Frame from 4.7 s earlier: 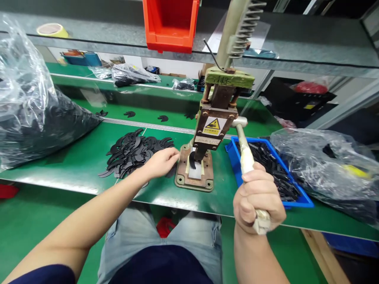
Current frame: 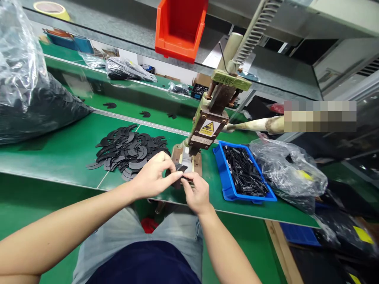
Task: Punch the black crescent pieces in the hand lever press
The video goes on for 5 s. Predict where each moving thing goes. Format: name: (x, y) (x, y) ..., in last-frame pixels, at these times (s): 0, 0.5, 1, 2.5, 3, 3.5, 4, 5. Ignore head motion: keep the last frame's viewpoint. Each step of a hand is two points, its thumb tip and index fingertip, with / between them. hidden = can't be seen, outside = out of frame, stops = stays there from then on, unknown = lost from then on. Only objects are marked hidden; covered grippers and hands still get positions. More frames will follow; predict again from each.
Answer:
left hand: (179, 171)/(172, 174) (180, 174)/(171, 182) (181, 175)/(171, 183) (176, 186)/(171, 190) (175, 197)/(169, 201) (157, 194)/(149, 203) (168, 187)/(160, 193) (173, 201)/(177, 191)
right hand: (183, 181)/(182, 177) (182, 183)/(181, 181) (183, 186)/(182, 183) (238, 145)/(240, 142) (230, 171)/(234, 167) (232, 170)/(235, 167) (226, 165)/(230, 163) (182, 197)/(186, 181)

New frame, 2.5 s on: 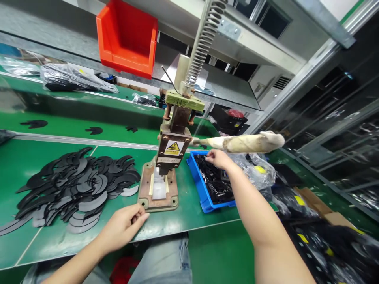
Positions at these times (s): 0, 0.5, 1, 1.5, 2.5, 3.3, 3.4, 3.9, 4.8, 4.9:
tape-wrapped press lever: (231, 144) (231, 144) (231, 144) (231, 144) (231, 144) (231, 144) (231, 144) (213, 172) (196, 173) (196, 173)
small black plastic clip: hidden hidden hidden hidden (145, 234) (147, 190) (151, 179) (160, 178) hidden hidden
left hand: (147, 215)/(142, 222) (146, 232)/(139, 239) (122, 236)/(111, 252) (136, 221)/(126, 231) (142, 242)/(146, 226) (147, 190)/(147, 187) (150, 181)/(150, 179) (155, 178)/(158, 178) (99, 201)/(96, 194) (99, 197)/(99, 192)
right hand: (206, 152)/(208, 149) (203, 178)/(206, 174) (205, 178)/(208, 173) (199, 173)/(202, 170) (154, 229)/(156, 211) (207, 176)/(214, 159) (235, 161)/(238, 137) (215, 184)/(217, 192) (196, 205)/(197, 209) (196, 206)/(197, 209)

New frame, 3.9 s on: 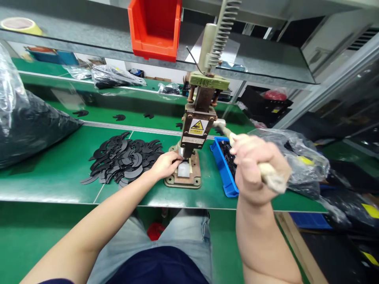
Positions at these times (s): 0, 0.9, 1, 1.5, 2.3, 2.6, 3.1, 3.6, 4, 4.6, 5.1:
tape-wrapped press lever: (240, 146) (223, 150) stops
black crescent piece: hidden hidden hidden hidden hidden hidden hidden hidden (157, 159) (171, 154) (175, 153)
left hand: (180, 160)/(182, 160) (137, 173)/(135, 168) (137, 170)/(136, 167) (143, 162)/(145, 159) (183, 157)/(177, 158) (183, 159)/(180, 159) (158, 164)/(159, 159) (162, 165)/(162, 164) (157, 161)/(160, 160) (177, 158)/(169, 157) (179, 157)/(174, 157)
right hand: (242, 155)/(243, 166) (220, 179)/(221, 182) (219, 180)/(221, 183) (220, 179)/(224, 186) stops

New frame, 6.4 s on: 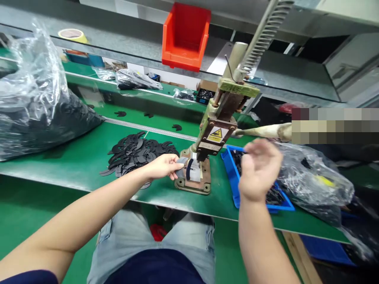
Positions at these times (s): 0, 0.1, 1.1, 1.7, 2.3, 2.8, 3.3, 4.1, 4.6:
black crescent piece: (189, 169) (188, 174) (188, 178) (199, 192) hidden hidden hidden hidden hidden
black crescent piece: (181, 164) (180, 168) (182, 188) (193, 195) hidden hidden hidden hidden hidden
small black plastic clip: hidden hidden hidden hidden hidden hidden hidden (245, 172) (189, 197)
left hand: (188, 165)/(178, 167) (186, 169)/(176, 172) (187, 182)/(177, 189) (198, 189)/(192, 192) (184, 196)/(178, 201) (182, 196)/(177, 200) (182, 198)/(177, 201) (180, 191)/(177, 194) (187, 201)/(189, 195)
right hand: (240, 156)/(252, 144) (212, 169)/(216, 160) (188, 191)/(185, 188) (208, 194)/(205, 193) unknown

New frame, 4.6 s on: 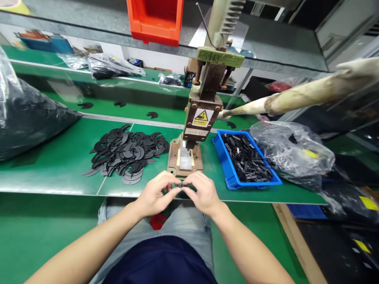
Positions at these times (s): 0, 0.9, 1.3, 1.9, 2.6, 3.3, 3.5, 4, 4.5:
tape-wrapped press lever: (280, 103) (264, 121) (232, 142) (233, 140) (235, 141) (240, 144) (239, 143) (234, 145) (227, 143)
small black plastic clip: (181, 185) (187, 153) (186, 152) hidden hidden hidden hidden hidden hidden
left hand: (178, 190)/(180, 184) (179, 155)/(185, 155) (180, 154)/(184, 154) (162, 137)/(156, 132) (170, 130)/(162, 136) (187, 151)/(179, 151) (188, 151)/(181, 151) (188, 151)/(185, 151) (132, 183)/(134, 173)
right hand: (183, 188)/(184, 186) (288, 115)/(281, 129) (229, 177)/(229, 183) (233, 177)/(231, 183) (232, 178)/(231, 183) (231, 177)/(229, 183) (233, 178)/(230, 183) stops

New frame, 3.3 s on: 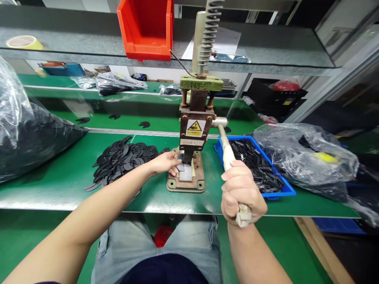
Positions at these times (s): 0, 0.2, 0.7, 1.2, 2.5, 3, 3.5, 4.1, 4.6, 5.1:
tape-wrapped press lever: (229, 157) (228, 157) (224, 158) (220, 155) (215, 156) (212, 152) (250, 122) (261, 111) stops
black crescent piece: (181, 157) (181, 159) (183, 163) (183, 162) (183, 162) (183, 162) (183, 161) (177, 184) (169, 185) (176, 183)
black crescent piece: hidden hidden hidden hidden (177, 156) (177, 156) (176, 160) (166, 177) (162, 188) (170, 198)
left hand: (186, 161)/(177, 161) (187, 161)/(180, 161) (186, 161)/(184, 161) (130, 198)/(132, 187) (180, 160)/(175, 162) (182, 161)/(174, 162) (182, 159)/(175, 163) (172, 181)/(162, 186) (165, 178)/(158, 177) (173, 184)/(163, 193)
right hand: (227, 193)/(226, 198) (229, 194)/(227, 199) (227, 192)/(228, 198) (226, 192)/(232, 197) (226, 193)/(228, 197) (226, 190)/(231, 197) (229, 150)/(231, 143) (170, 186)/(173, 184) (173, 190)/(171, 187) (177, 196)/(175, 195)

